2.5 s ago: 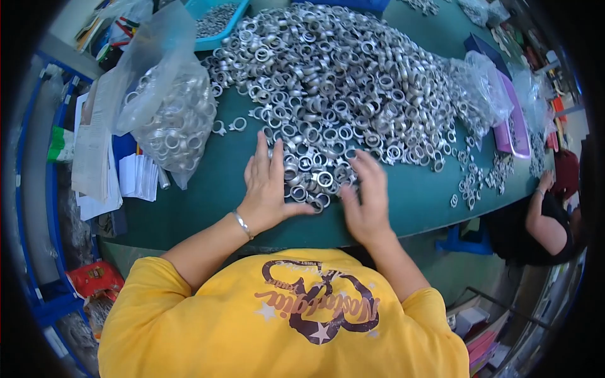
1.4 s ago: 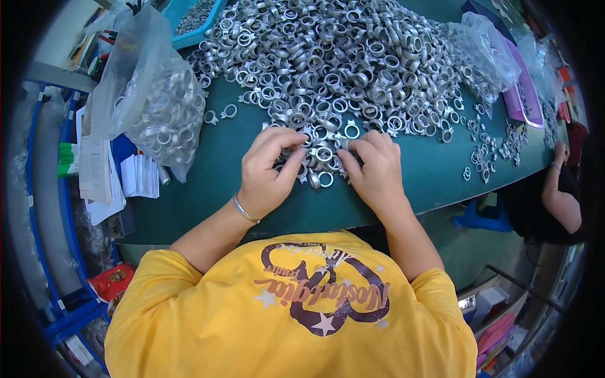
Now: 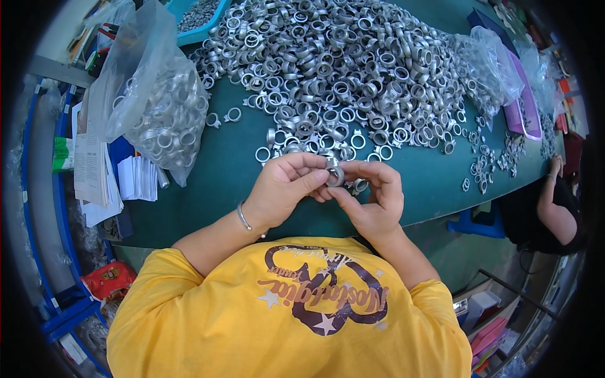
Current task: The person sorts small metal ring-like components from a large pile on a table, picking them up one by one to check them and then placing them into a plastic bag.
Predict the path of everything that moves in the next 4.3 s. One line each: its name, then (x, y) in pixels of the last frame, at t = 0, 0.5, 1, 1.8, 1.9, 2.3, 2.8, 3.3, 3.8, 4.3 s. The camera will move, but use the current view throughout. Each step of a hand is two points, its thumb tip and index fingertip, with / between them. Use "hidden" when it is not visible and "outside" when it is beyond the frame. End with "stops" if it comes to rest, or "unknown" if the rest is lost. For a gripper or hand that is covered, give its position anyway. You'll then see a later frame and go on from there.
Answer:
silver metal ring: (335, 176) (338, 187) (338, 194) (353, 285) (352, 283) (340, 210) (333, 182) (338, 181) (330, 188) (295, 174)
left hand: (321, 173)/(330, 165) (329, 186)/(337, 178) (327, 194)/(338, 183) (348, 291)/(352, 284) (346, 286)/(351, 278) (329, 211)/(332, 204) (327, 191)/(327, 188) (327, 189)/(327, 182) (319, 173)/(332, 181) (319, 172)/(320, 172)
right hand: (331, 187)/(356, 163) (333, 202)/(340, 191) (336, 205)/(340, 200) (348, 297)/(356, 291) (345, 295)/(355, 286) (341, 224)/(345, 213) (337, 194)/(341, 188) (345, 179)/(336, 167) (332, 198)/(340, 188) (344, 165)/(345, 161)

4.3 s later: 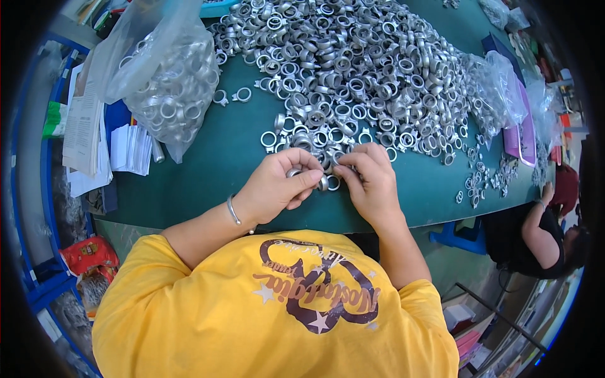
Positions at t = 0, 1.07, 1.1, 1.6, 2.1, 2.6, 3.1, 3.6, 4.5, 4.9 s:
silver metal ring: (295, 174) (298, 182) (298, 182) (309, 207) (296, 184) (302, 187) (309, 198) (150, 7) hidden hidden
silver metal ring: (338, 160) (343, 181) (345, 182) hidden hidden hidden hidden hidden hidden hidden
silver metal ring: hidden hidden hidden hidden (344, 158) (339, 182) (349, 182) hidden hidden hidden
left hand: (319, 172)/(320, 173) (328, 192)/(326, 184) (327, 190)/(325, 181) (322, 187)/(329, 195) (324, 186)/(326, 186) (332, 193)/(331, 185) (321, 174)/(330, 179) (174, 11)/(169, 4) (324, 177)/(328, 171) (333, 196)/(334, 190)
right hand: (344, 166)/(345, 161) (351, 187)/(350, 172) (352, 190)/(354, 173) (349, 177)/(353, 170) (352, 157)/(351, 151) (346, 175)/(339, 168) (349, 195)/(356, 184) (381, 187)/(379, 184) (335, 190)/(345, 164) (343, 192)/(357, 157)

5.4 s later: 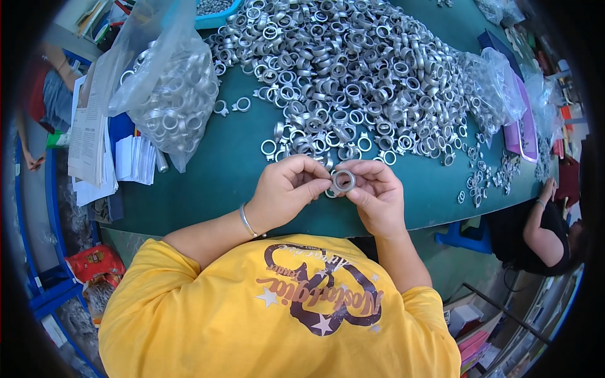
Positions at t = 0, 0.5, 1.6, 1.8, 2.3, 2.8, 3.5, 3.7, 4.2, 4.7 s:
silver metal ring: (343, 180) (320, 177) hidden hidden hidden hidden hidden hidden hidden hidden
silver metal ring: hidden hidden hidden (352, 149) (324, 164) (319, 168) hidden hidden hidden hidden
left hand: (325, 181)/(326, 173) (317, 172)/(325, 160) (301, 167)/(301, 157) (297, 164)/(300, 154) (309, 176)/(306, 162) (312, 179)/(311, 171) (250, 115)/(253, 95) (251, 120)/(254, 107) (310, 172)/(293, 116) (320, 161)/(300, 121)
right hand: (348, 188)/(352, 166) (342, 191)/(345, 181) (342, 170)/(345, 160) (346, 149)/(351, 136) (329, 175)/(332, 166) (323, 174)/(323, 165) (327, 125)/(328, 120) (312, 132)/(317, 117) (304, 155)/(301, 126) (335, 118)/(342, 92)

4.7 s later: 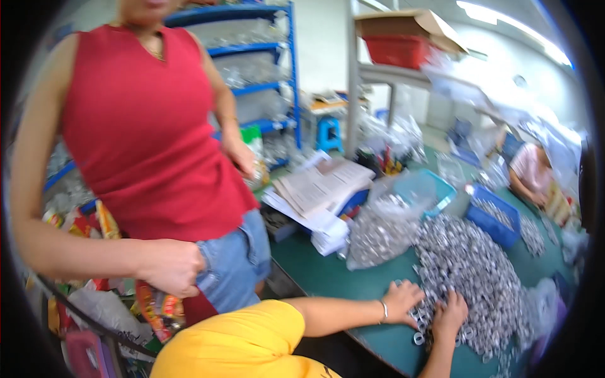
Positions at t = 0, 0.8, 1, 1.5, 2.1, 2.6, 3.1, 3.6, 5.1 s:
silver metal ring: hidden (418, 337) (419, 335) (399, 331) (393, 335) (397, 329) (396, 334) (400, 331) hidden
left hand: (413, 326)/(422, 296) (381, 324)/(382, 322) (380, 328)/(381, 326) (386, 338)/(389, 329) (379, 342)/(383, 337) (383, 337)/(387, 332) (386, 334)/(388, 331) (387, 337)/(396, 329) (374, 337)/(390, 320)
right hand: (437, 306)/(451, 292) (413, 341)/(421, 333) (413, 331)/(424, 323) (396, 340)/(401, 334) (384, 341)/(396, 332) (388, 336)/(397, 328) (387, 337)/(395, 330) (389, 336)/(399, 327) (381, 335)/(387, 331)

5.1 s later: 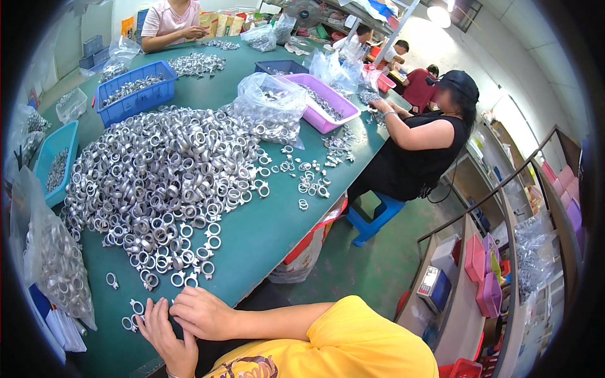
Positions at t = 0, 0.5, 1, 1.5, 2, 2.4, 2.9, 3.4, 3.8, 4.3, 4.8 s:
silver metal ring: hidden hidden hidden hidden hidden (214, 258) (230, 267) (222, 311) (226, 316) (228, 317) (223, 316)
left hand: (182, 326)/(162, 304) (183, 327)/(163, 303) (192, 327)/(170, 306) (175, 327)/(133, 305) (190, 314)/(153, 289) (187, 316)/(155, 291) (179, 320)/(154, 303) (225, 323)/(220, 318) (228, 327)/(223, 324) (227, 329)/(221, 323) (215, 324)/(212, 317)
right hand: (180, 321)/(176, 313) (182, 316)/(173, 308) (305, 139)/(311, 137) (223, 273)/(209, 259) (211, 289)/(201, 284) (215, 267)/(218, 260) (240, 273)/(234, 268) (231, 318)/(228, 314) (230, 303)/(218, 304) (231, 306)/(220, 309) (228, 312)/(222, 307)

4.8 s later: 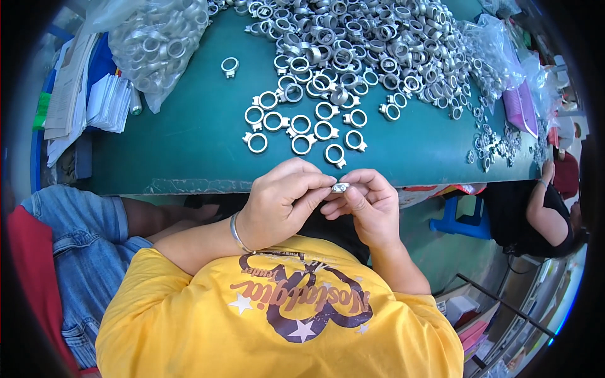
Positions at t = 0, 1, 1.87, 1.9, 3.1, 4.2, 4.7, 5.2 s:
silver metal ring: (340, 188) (312, 167) hidden hidden hidden hidden hidden hidden
left hand: (324, 190)/(331, 181) (312, 168)/(328, 153) outside/(140, 8) outside/(144, 4) outside outside outside (40, 80)/(37, 79)
right hand: (350, 189)/(344, 178) (329, 185)/(323, 174) (418, 114)/(428, 98) (447, 102)/(459, 85) (507, 72)/(512, 83) (396, 55)/(399, 28) (386, 59)/(390, 31) (389, 61)/(392, 33)

